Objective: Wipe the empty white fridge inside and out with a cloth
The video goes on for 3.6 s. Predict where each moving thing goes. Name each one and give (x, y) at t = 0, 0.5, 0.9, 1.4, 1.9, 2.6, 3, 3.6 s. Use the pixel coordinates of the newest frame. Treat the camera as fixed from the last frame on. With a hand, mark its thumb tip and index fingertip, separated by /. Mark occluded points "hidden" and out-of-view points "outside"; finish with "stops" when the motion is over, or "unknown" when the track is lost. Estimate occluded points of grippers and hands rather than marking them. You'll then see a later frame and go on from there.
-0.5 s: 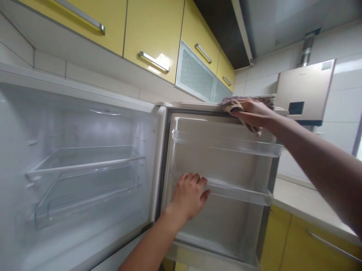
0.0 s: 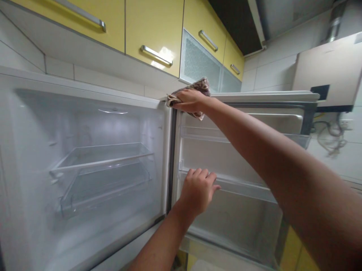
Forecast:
brown patterned cloth: (189, 95) (287, 91) (212, 93) (200, 93) (269, 92) (200, 91) (302, 88) (226, 95)
upper fridge door with clear shelves: (232, 181) (232, 181) (230, 183) (234, 187) (230, 186) (237, 187) (231, 183) (227, 178)
left hand: (218, 187)/(212, 182) (221, 193)/(212, 183) (222, 196)/(211, 184) (218, 196)/(208, 185) (220, 195)/(211, 184) (215, 197)/(206, 187) (218, 194)/(210, 184) (223, 189)/(215, 179)
right hand: (171, 107)/(175, 105) (266, 92)/(267, 89) (193, 103)/(189, 93) (191, 110)/(181, 103) (258, 103)/(243, 99) (189, 111)/(180, 102) (288, 99)/(269, 88) (210, 99)/(209, 98)

